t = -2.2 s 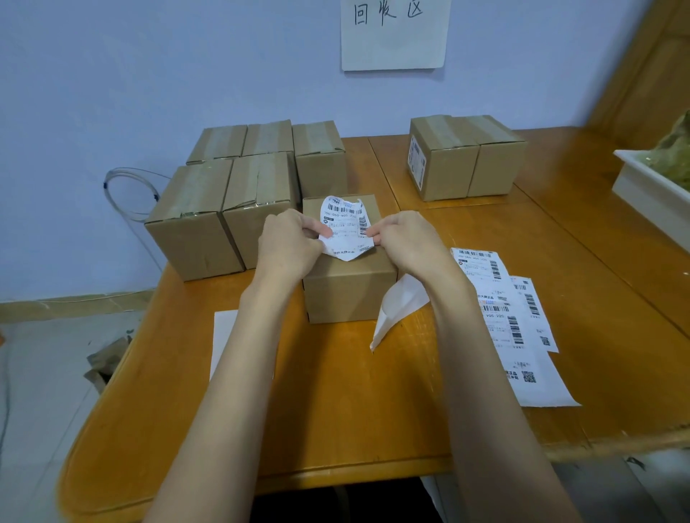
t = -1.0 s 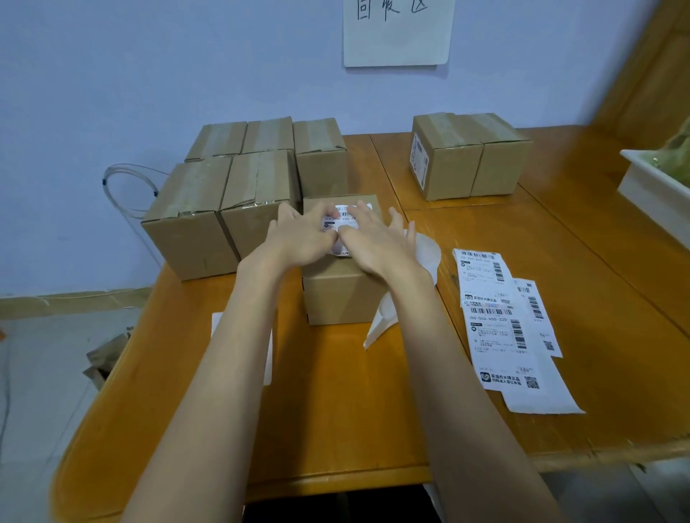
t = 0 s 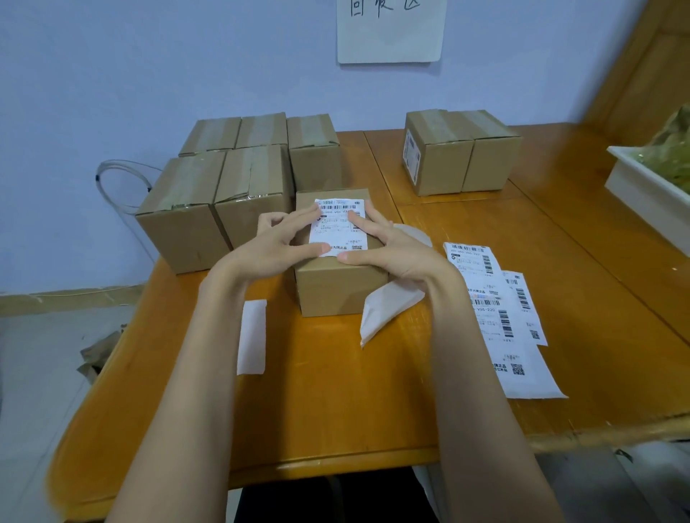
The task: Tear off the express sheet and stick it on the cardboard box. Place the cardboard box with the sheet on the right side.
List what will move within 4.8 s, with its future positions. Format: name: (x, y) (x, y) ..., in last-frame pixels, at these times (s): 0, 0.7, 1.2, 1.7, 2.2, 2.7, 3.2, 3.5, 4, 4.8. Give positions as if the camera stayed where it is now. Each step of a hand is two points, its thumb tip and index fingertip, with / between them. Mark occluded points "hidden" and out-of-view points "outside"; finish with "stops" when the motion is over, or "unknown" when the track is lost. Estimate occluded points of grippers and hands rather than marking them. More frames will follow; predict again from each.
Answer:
cardboard box: (339, 264) (339, 264) (338, 262) (342, 264) (375, 194) (476, 161) (466, 169) (465, 181) stops
cardboard box: (253, 194) (253, 194) (253, 194) (253, 194) (253, 194) (253, 194) (253, 194) (253, 194) (253, 194) (299, 213)
printed shipping label: (339, 226) (336, 214) (340, 227) (339, 231) (364, 171) (441, 165) (436, 176) (434, 184) stops
left hand: (330, 246)/(326, 207) (324, 209)/(321, 193) (313, 213)/(294, 205) (319, 239)/(300, 251) (345, 193)/(327, 188) (432, 191)/(438, 191) (434, 182)/(449, 184) (413, 164)/(418, 175) (248, 211)/(225, 195) (307, 217)/(301, 193)
right hand: (337, 255)/(348, 211) (331, 224)/(348, 193) (353, 225)/(382, 218) (352, 245)/(358, 243) (375, 230)/(423, 165) (443, 182)/(483, 145) (439, 197)/(470, 165) (437, 160)/(466, 126) (261, 177)/(297, 190) (350, 230)/(327, 228)

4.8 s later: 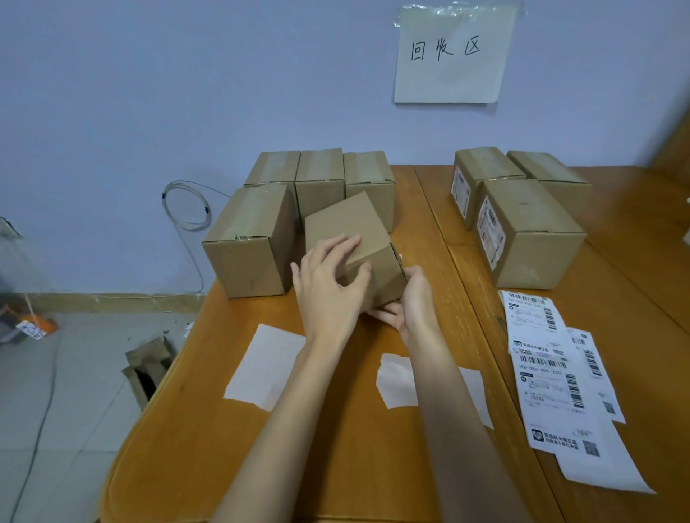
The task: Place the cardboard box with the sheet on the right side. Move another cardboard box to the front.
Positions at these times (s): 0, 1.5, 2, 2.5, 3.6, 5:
cardboard box: (354, 250) (381, 286) stops
strip of shipping labels: (548, 375) (543, 374) (556, 379) (540, 370) (502, 411) (506, 412)
left hand: (366, 258)/(362, 234) (516, 338)/(503, 315) (530, 331)/(516, 300) (506, 329)/(518, 286) (492, 293)/(502, 264) (507, 263)/(522, 250)
right hand: (405, 271)/(381, 268) (539, 333)/(545, 317) (553, 356)/(569, 331) (538, 308)/(554, 302) (531, 286)/(526, 275) (511, 259)/(521, 255)

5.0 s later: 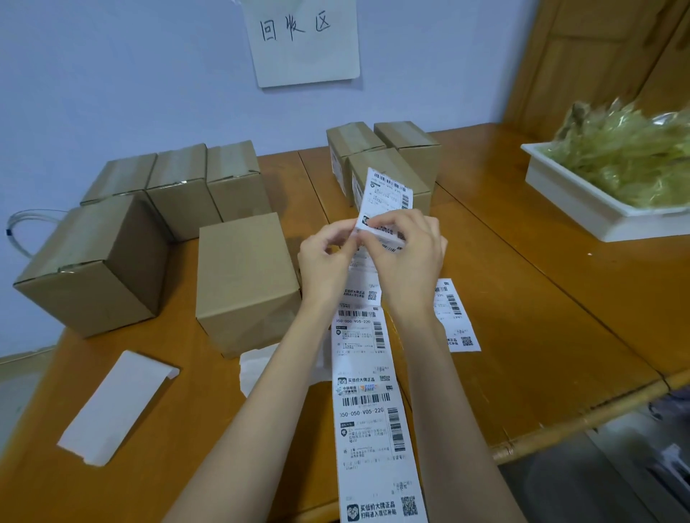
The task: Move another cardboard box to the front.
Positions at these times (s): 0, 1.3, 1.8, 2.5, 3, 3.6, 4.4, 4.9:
printed shipping label: (384, 203) (372, 206) (367, 201) (422, 222) (437, 208) (404, 197) (240, 209) (208, 221)
strip of shipping labels: (367, 377) (358, 333) (356, 329) (352, 331) (354, 323) (357, 319) (313, 350) (313, 350)
left hand: (360, 234)/(369, 219) (365, 246)/(371, 241) (352, 247)/(361, 250) (342, 273)/(348, 280) (349, 276)/(348, 276) (339, 272)/(340, 233) (245, 227)/(259, 235) (184, 241)/(198, 233)
right hand: (360, 230)/(367, 224) (364, 233)/(365, 240) (387, 227)/(378, 232) (474, 182)/(463, 185) (485, 162)/(472, 164) (482, 158)/(473, 167) (238, 236)/(249, 252) (256, 216)/(272, 228)

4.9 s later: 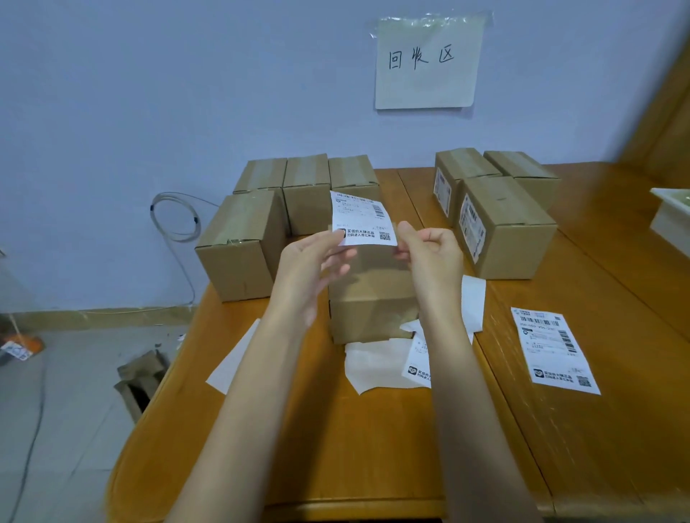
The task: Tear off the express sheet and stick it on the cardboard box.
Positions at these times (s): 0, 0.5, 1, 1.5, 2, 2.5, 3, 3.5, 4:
printed shipping label: (362, 220) (371, 218) (368, 215) (365, 252) (366, 248) (364, 254) (359, 239) (362, 255) (367, 254)
left hand: (343, 234)/(350, 229) (342, 235)/(348, 233) (338, 239)/(346, 240) (334, 262)/(346, 268) (349, 263)/(346, 265) (349, 268)/(322, 250) (366, 263)/(361, 228) (346, 251)/(341, 224) (347, 249)/(323, 233)
right hand: (403, 222)/(413, 235) (399, 229)/(410, 228) (402, 235)/(397, 230) (401, 253)/(391, 252) (400, 264)/(387, 269) (387, 261)/(388, 255) (362, 237)/(359, 223) (379, 236)/(395, 208) (398, 246)/(421, 236)

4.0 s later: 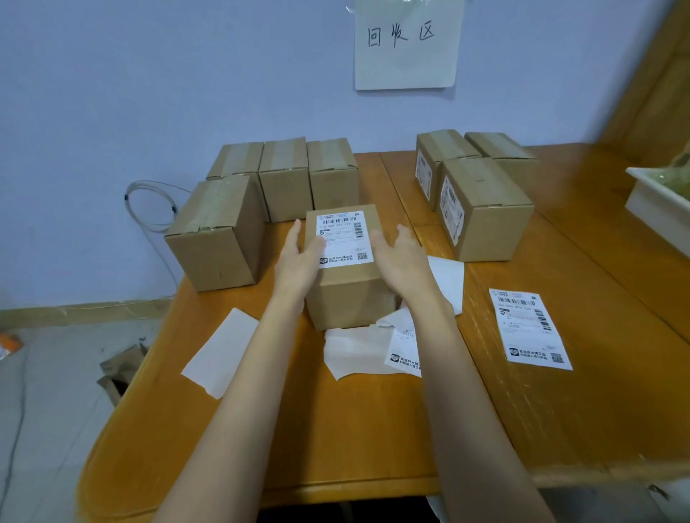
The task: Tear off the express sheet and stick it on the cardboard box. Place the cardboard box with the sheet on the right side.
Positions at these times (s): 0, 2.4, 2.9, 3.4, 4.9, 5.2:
cardboard box: (348, 270) (543, 201) stops
cardboard box: (333, 173) (333, 173) (333, 173) (333, 173) (375, 218) (382, 233)
printed shipping label: (344, 238) (530, 197) hidden hidden hidden hidden
left hand: (323, 233)/(299, 218) (578, 204)/(537, 217) unknown

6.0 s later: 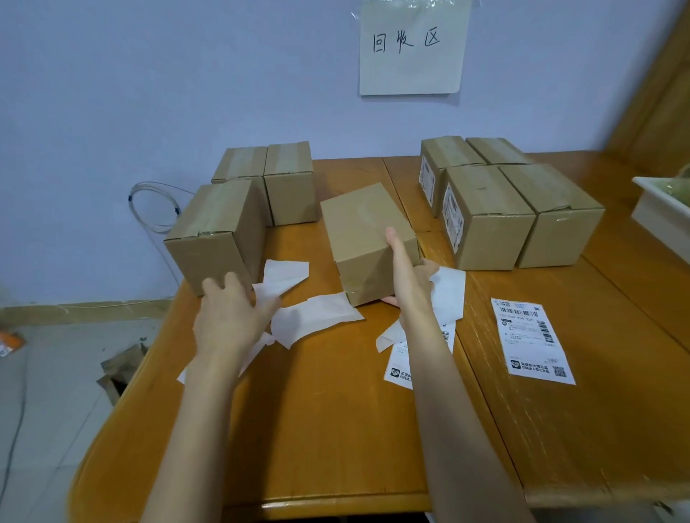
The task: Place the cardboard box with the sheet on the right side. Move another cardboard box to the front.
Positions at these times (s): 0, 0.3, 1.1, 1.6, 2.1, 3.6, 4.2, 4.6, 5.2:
strip of shipping labels: (408, 345) (408, 345) (408, 345) (444, 341) (453, 337) (460, 320) (469, 325) (465, 330) (460, 333)
flat white backing paper: (221, 359) (252, 363) (256, 326) stops
left hand: (278, 295)/(245, 287) (301, 326)/(267, 318) (355, 265)/(351, 266) (428, 321)/(406, 306) (453, 344)/(428, 319) (434, 277)/(446, 273) (440, 272)/(449, 268) (442, 275)/(446, 270) (433, 287)/(454, 290)
right hand: (388, 231)/(415, 257) (383, 234)/(411, 260) (403, 236)/(412, 248) (451, 336)/(448, 309) (451, 309)/(481, 289) (447, 295)/(455, 278) (445, 288)/(450, 277) (455, 286)/(453, 286) (465, 309)/(469, 291)

